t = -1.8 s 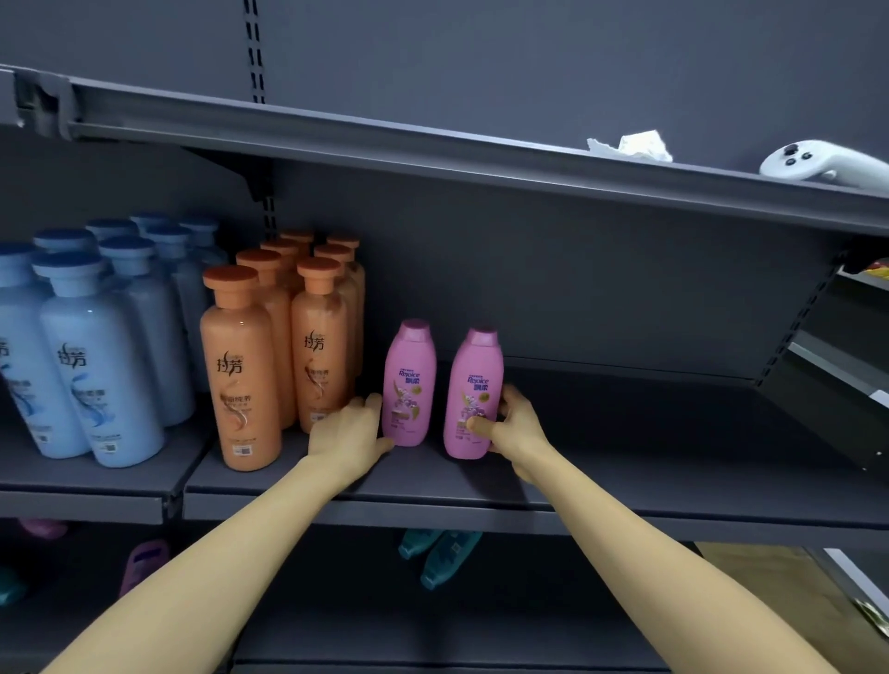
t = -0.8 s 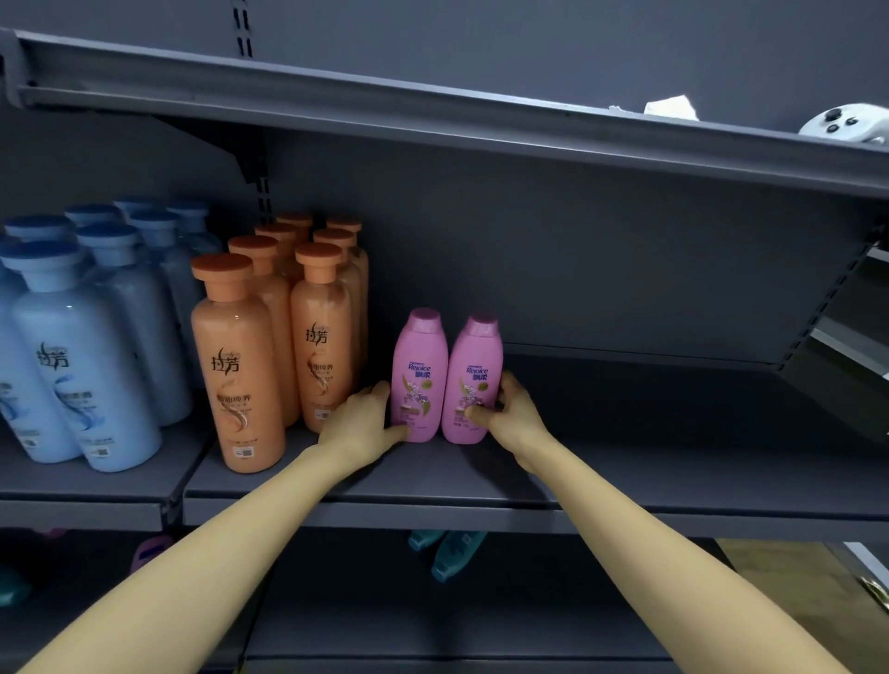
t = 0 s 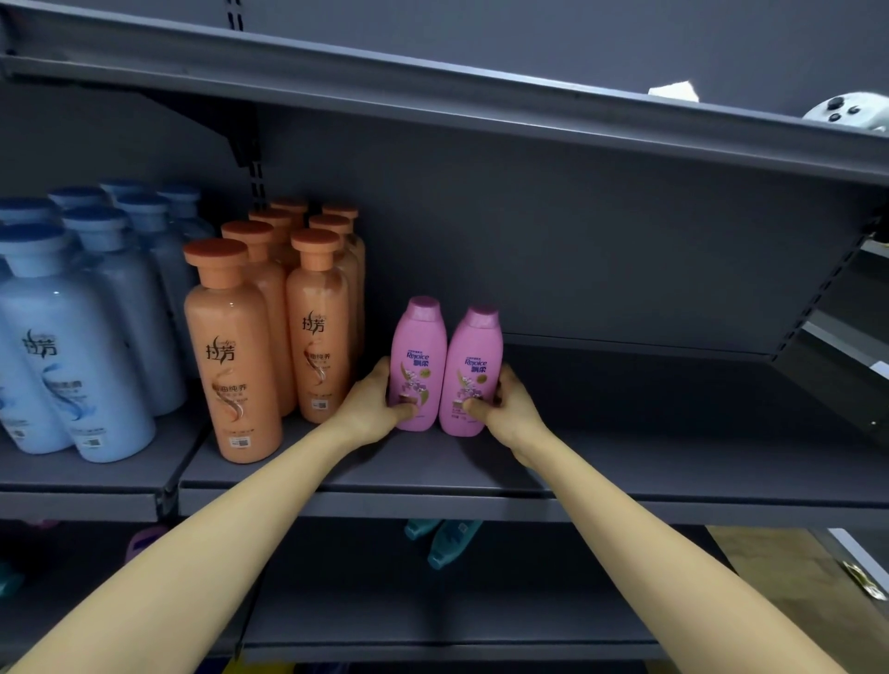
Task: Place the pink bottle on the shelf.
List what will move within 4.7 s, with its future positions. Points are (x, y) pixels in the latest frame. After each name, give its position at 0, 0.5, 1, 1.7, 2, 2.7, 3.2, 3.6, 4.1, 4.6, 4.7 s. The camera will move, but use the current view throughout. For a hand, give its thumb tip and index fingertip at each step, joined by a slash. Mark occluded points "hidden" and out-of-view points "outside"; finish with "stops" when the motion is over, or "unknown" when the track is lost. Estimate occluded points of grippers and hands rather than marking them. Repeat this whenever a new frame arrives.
left hand: (415, 407)/(407, 360) (416, 406)/(407, 360) (414, 409)/(405, 367) (369, 462)/(351, 426) (276, 589)/(241, 541) outside outside outside outside outside outside
right hand: (464, 404)/(474, 373) (463, 405)/(472, 373) (462, 403)/(475, 376) (454, 474)/(464, 430) (381, 582)/(380, 518) outside outside outside outside (67, 641)/(91, 605) (87, 637)/(105, 608)

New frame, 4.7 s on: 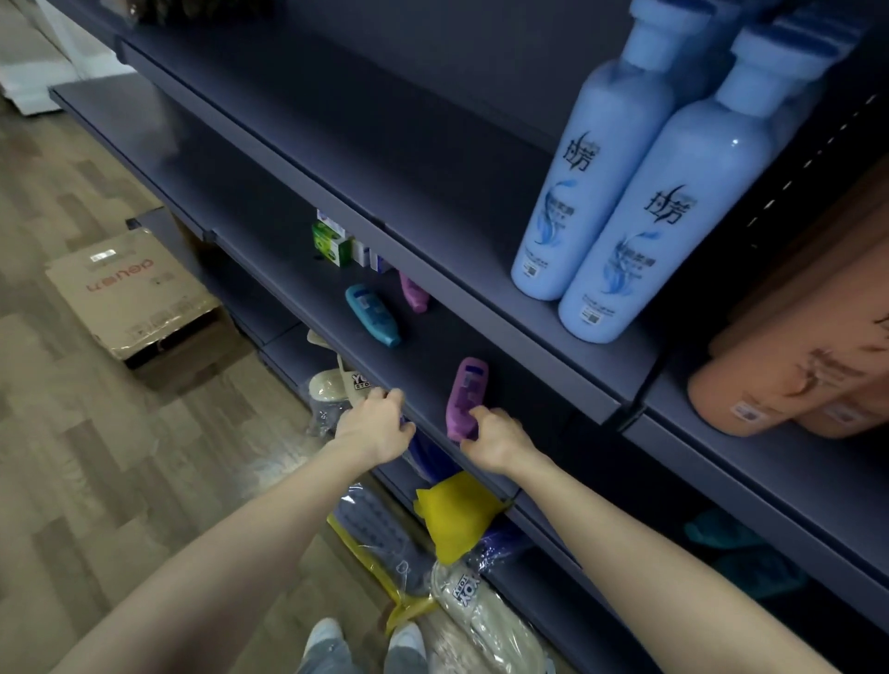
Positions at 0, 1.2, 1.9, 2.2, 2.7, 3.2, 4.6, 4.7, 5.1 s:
pink shampoo bottle: (465, 397) (465, 397) (467, 390) (471, 388) (454, 398) (424, 413) (450, 377) (450, 374) (456, 359)
left hand: (411, 420)/(398, 397) (430, 421)/(437, 400) (431, 432)/(443, 409) (427, 421)/(438, 401) (426, 403)/(438, 383) (406, 424)/(432, 393) (441, 387)/(442, 366) (444, 385)/(436, 366) (459, 372)/(467, 343)
right hand: (462, 440)/(470, 422) (458, 441)/(473, 428) (452, 424)/(480, 410) (463, 416)/(470, 411) (475, 401)/(478, 395) (445, 403)/(440, 391) (492, 334)/(490, 315) (496, 326)/(500, 305) (513, 300)/(500, 305)

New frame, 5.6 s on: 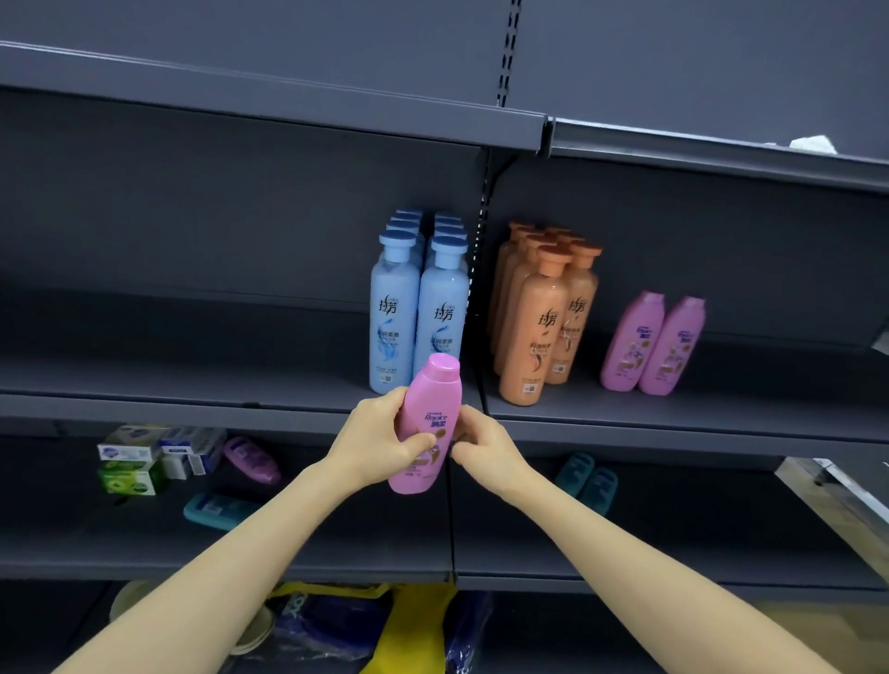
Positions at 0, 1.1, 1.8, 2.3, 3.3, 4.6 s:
pink shampoo bottle: (428, 424) (631, 380) (667, 363) (657, 356) (647, 354) (648, 350)
left hand: (431, 434)/(426, 402) (627, 394)/(619, 360) (656, 382)/(652, 347) (641, 378)/(629, 354) (619, 394)/(614, 362) (620, 388)/(598, 354)
right hand: (455, 448)/(429, 418) (601, 430)/(601, 387) (633, 408)/(636, 375) (631, 395)/(644, 363) (627, 398)/(632, 374) (635, 391)/(642, 370)

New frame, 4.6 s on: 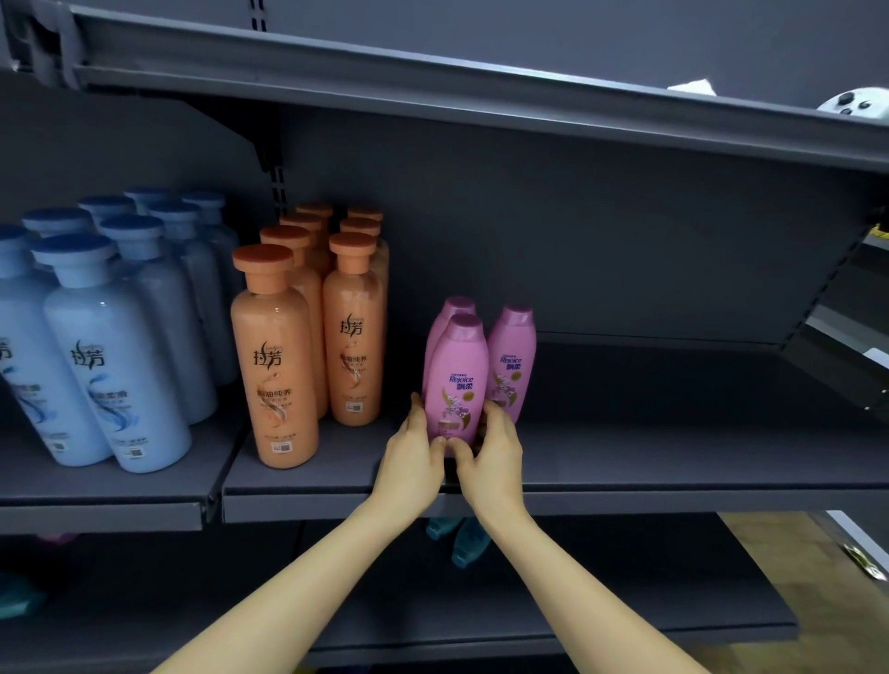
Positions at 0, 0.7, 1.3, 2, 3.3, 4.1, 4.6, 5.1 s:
pink shampoo bottle: (456, 385) (456, 381) (456, 382) (456, 383) (445, 413) (445, 413) hidden hidden
left hand: (434, 431)/(416, 383) (433, 436)/(413, 380) (433, 438)/(412, 380) (437, 437)/(408, 383) (274, 526)/(252, 484) outside outside outside
right hand: (452, 436)/(466, 404) (456, 435)/(468, 402) (455, 434)/(466, 404) (456, 434)/(466, 404) (297, 526)/(304, 474) outside outside outside

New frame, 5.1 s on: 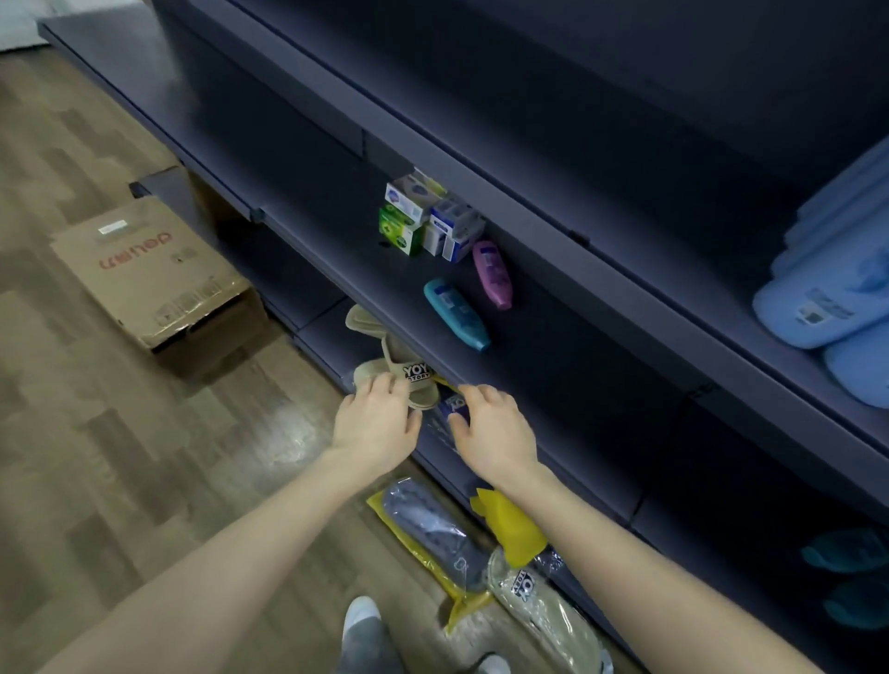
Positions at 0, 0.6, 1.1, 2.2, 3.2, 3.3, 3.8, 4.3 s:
teal shampoo bottle: (457, 314) (457, 314) (456, 314) (452, 339) (579, 407) (583, 409) (584, 400) (584, 400)
left hand: (418, 402)/(406, 378) (448, 365)/(441, 347) (463, 351)/(450, 317) (464, 362)/(444, 339) (564, 418)/(565, 393) (567, 423)/(569, 398) (519, 391)/(515, 379) (470, 361)/(463, 337)
right hand: (454, 409)/(459, 380) (473, 366)/(483, 347) (475, 345)/(484, 335) (463, 376)/(468, 369) (573, 423)/(582, 400) (579, 427)/(587, 402) (538, 396)/(551, 369) (490, 369)/(501, 348)

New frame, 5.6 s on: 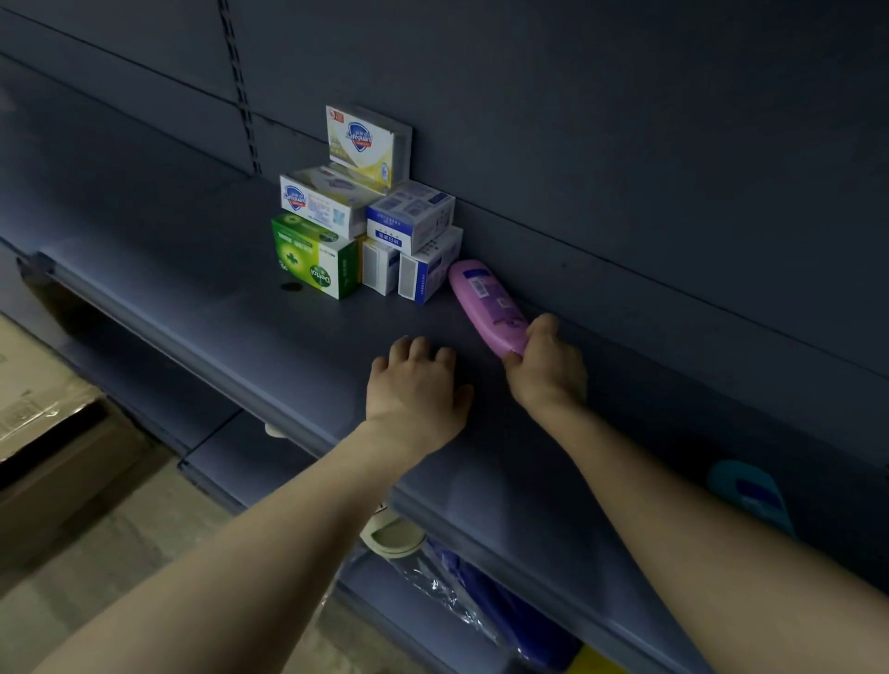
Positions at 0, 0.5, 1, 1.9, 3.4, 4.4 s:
pink shampoo bottle: (490, 308) (493, 341) (451, 408) hidden hidden hidden
left hand: (471, 377)/(449, 346) (473, 404)/(452, 361) (389, 450)/(427, 319) outside/(544, 479) unknown
right hand: (509, 352)/(530, 332) (508, 375)/(504, 387) (506, 439)/(504, 446) unknown

